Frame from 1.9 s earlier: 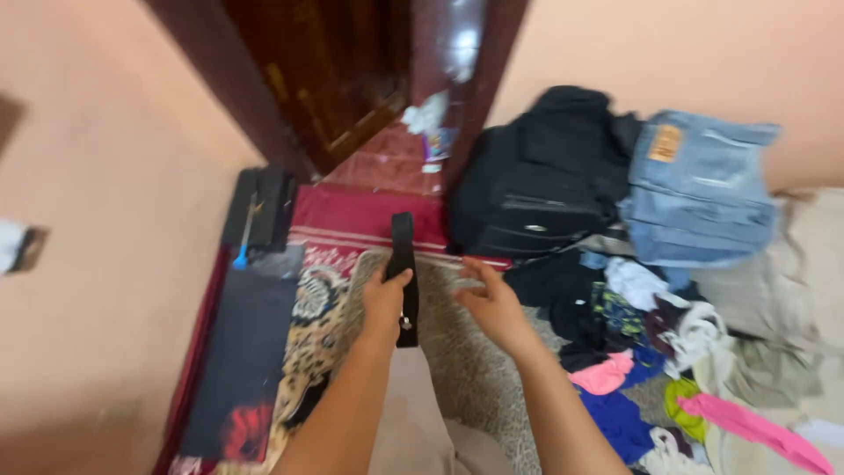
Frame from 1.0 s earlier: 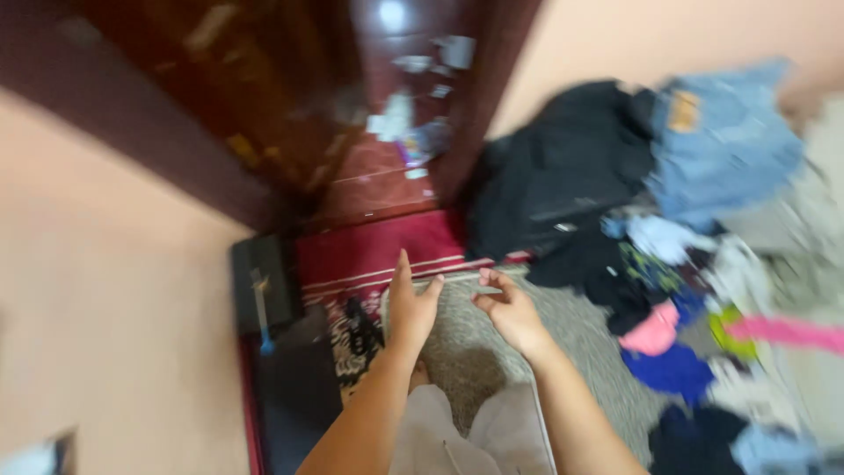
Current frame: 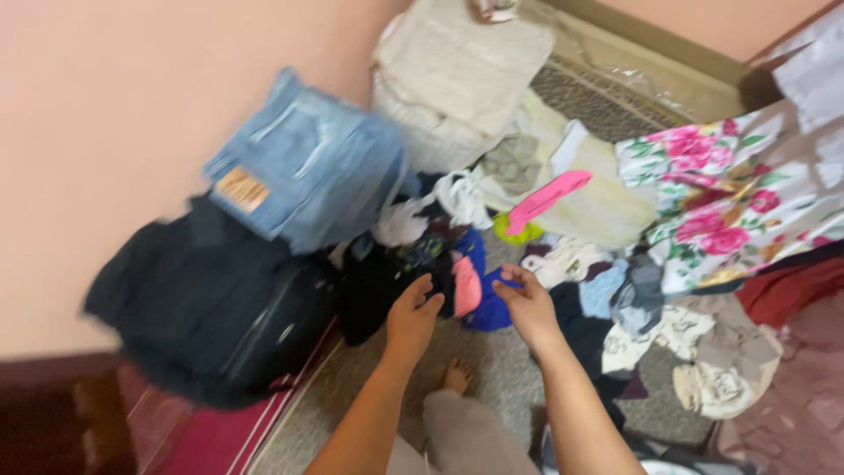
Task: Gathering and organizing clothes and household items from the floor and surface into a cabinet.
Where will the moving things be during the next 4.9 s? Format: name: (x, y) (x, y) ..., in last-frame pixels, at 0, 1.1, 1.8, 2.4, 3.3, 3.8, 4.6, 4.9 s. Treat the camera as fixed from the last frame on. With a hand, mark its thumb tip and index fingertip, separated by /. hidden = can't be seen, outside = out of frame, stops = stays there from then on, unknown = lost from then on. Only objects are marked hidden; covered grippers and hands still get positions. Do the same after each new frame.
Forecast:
pale yellow pillow: (580, 191) (580, 191) (561, 198) (546, 214) (561, 357) outside outside outside
left hand: (437, 299)/(426, 279) (517, 175)/(497, 149) (504, 171)/(485, 163) (528, 232)/(515, 234) (590, 296)/(549, 283) outside (690, 369)/(672, 338) (718, 305)/(705, 281)
right hand: (495, 288)/(502, 270) (547, 170)/(577, 156) (545, 193)/(564, 196) (569, 206)/(558, 215) (660, 346)/(663, 345) outside (742, 444)/(747, 440) (766, 347)/(771, 351)

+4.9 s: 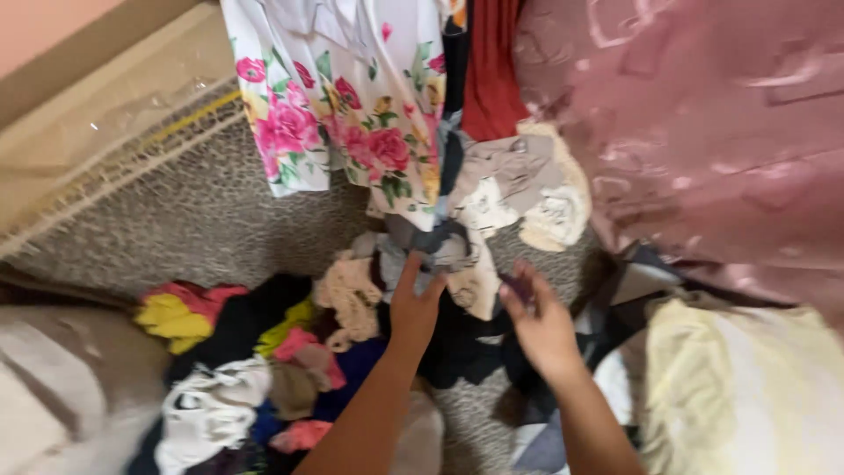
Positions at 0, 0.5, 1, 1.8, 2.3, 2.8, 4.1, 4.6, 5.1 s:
gray patterned sheet: (433, 240) (433, 240) (430, 208) (431, 223) (446, 265) (515, 380) outside outside outside
left hand: (440, 278)/(411, 257) (413, 107)/(444, 97) (428, 185)/(448, 169) (436, 237)/(436, 236) (466, 335)/(469, 326) (481, 312)/(501, 314) outside (743, 466)/(703, 387) (498, 277)/(470, 249)
right hand: (505, 297)/(518, 275) (456, 216)/(479, 199) (458, 195)/(476, 183) (471, 242)/(465, 249) (470, 302)/(463, 300) (559, 453)/(537, 412) outside outside/(814, 468) (564, 291)/(564, 284)

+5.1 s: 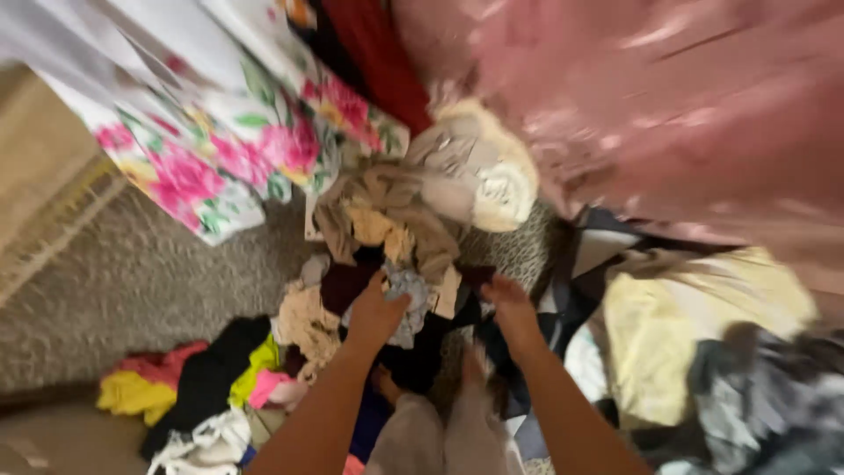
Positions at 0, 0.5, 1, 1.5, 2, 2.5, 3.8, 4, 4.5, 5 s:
beige garment: (396, 211) (405, 199) (385, 246) (328, 355) (290, 374) stops
cream and orange printed cloth: (498, 178) (498, 178) (464, 172) (399, 226) (378, 232) (400, 280) stops
dark notebook with white papers: hidden hidden hidden (411, 161) (411, 161) (411, 161) (392, 245) (362, 231) (266, 279) (276, 303)
white charger box: (314, 218) (314, 218) (314, 218) (314, 218) (314, 218) (314, 218) (314, 218) (314, 218) (338, 205) (312, 203)
left hand: (413, 295)/(383, 268) (406, 203)/(359, 210) (378, 285)/(368, 298) (289, 407)/(271, 402) (386, 239)/(359, 217) (383, 212)/(372, 201) (377, 271)/(370, 254) (337, 265)/(325, 257) (271, 288)/(259, 298) (286, 317)/(279, 328)
right hand: (491, 289)/(496, 277) (424, 206)/(454, 179) (397, 306)/(406, 285) (405, 268)/(410, 235) (442, 237)/(441, 190) (465, 177)/(473, 170) (410, 252)/(399, 231) (392, 218)/(394, 197) (362, 207)/(361, 208) (338, 198)/(343, 205)

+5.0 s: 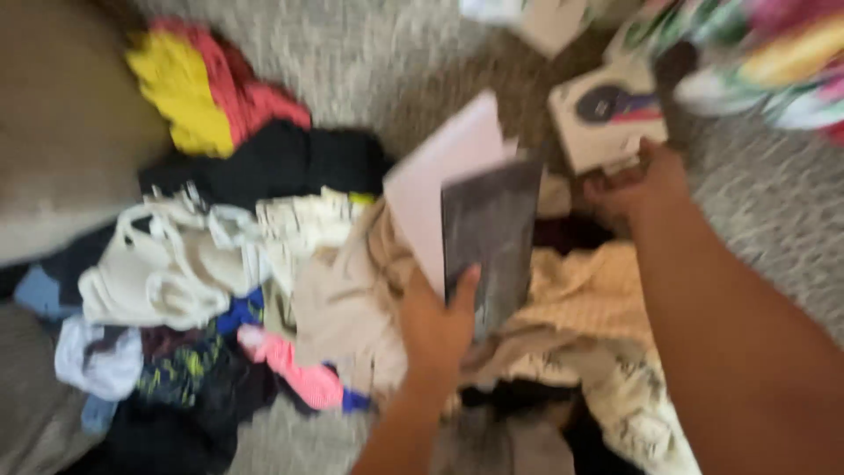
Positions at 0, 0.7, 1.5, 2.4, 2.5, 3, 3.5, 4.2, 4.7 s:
dark notebook with white papers: (481, 237) (443, 315) hidden hidden hidden hidden hidden hidden hidden
white charger box: (609, 116) (586, 163) hidden hidden hidden hidden hidden hidden hidden
left hand: (476, 274)/(441, 264) (428, 350)/(408, 330) unknown
right hand: (643, 148)/(627, 158) (628, 185)/(630, 188) unknown

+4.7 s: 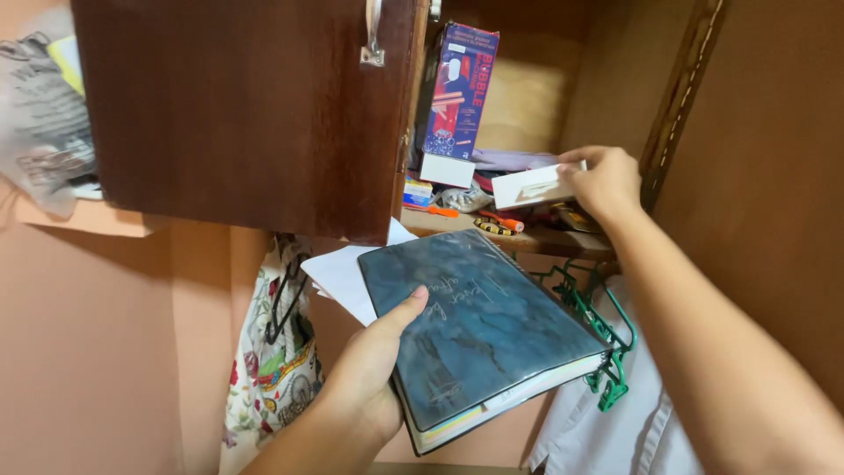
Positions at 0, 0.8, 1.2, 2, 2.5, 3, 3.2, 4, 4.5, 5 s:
dark notebook with white papers: (475, 327) (510, 238) (518, 158) (633, 135) (558, 137) (530, 149) (504, 156) (423, 227) (288, 219) (533, 168)
white charger box: (538, 185) (502, 144) hidden hidden (580, 148) (555, 172) (547, 180) (556, 198) stops
brown cabinet door with string: (772, 198) (772, 198) (772, 198) (772, 198) (772, 198) (772, 198) (772, 198) (798, 144) (700, 98) (824, 72)
left hand: (420, 292)/(441, 300) (424, 217)/(447, 220) (448, 143)/(468, 158) (590, 76)/(594, 91) (537, 95)/(538, 99) (510, 114)/(515, 114) (489, 132)/(496, 139) (396, 241)/(376, 202) (283, 234)/(250, 188) (508, 147)/(498, 149)
right hand: (561, 170)/(564, 160) (519, 159)/(529, 128) (496, 201)/(502, 176) (535, 191)/(533, 182) (543, 134)/(539, 126) (536, 162)/(547, 156) (536, 197)/(552, 176) (781, 254)/outside (598, 273)/(625, 138) (828, 282)/outside

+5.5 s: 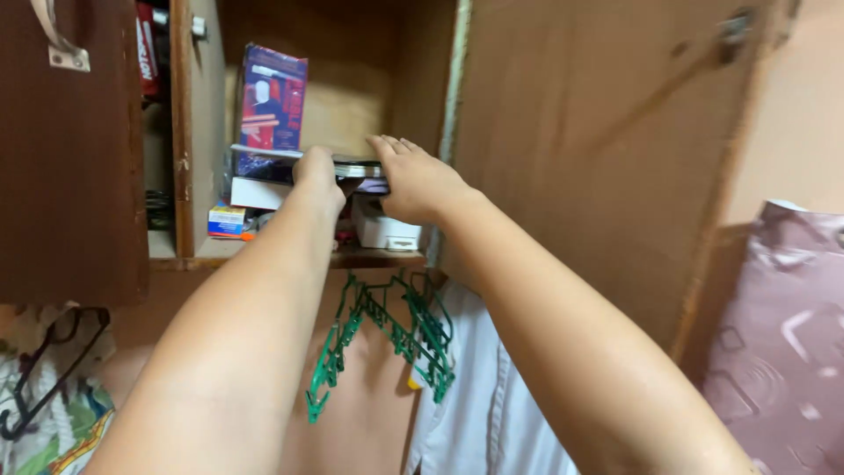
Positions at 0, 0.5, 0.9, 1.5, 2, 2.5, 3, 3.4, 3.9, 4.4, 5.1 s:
dark notebook with white papers: (353, 172) (356, 190) (357, 192) (362, 217) (350, 194) (365, 210) hidden hidden hidden hidden hidden
brown cabinet door with string: (607, 172) (607, 172) (607, 172) (607, 172) (607, 172) (546, 148) (414, 159) (391, 173) (380, 191) hidden hidden
dark brown cabinet door: (66, 152) (66, 152) (66, 152) (66, 152) (66, 152) (66, 152) (66, 152) outside outside hidden hidden
left hand: (326, 152)/(329, 151) (343, 181)/(305, 177) (341, 188)/(334, 190) (398, 165)/(390, 124) (483, 195)/(549, 145) (625, 305)/(665, 247) (324, 214)/(331, 133) (213, 184)/(68, 95) (203, 200)/(144, 148) unknown
right hand: (384, 198)/(371, 137) (363, 206)/(362, 193) (368, 199)/(372, 195) (361, 210)/(371, 192) (335, 251)/(353, 203) (211, 173)/(201, 76) (43, 438)/outside (218, 299)/(197, 246) (207, 267)/(234, 193) (218, 380)/(232, 318) outside

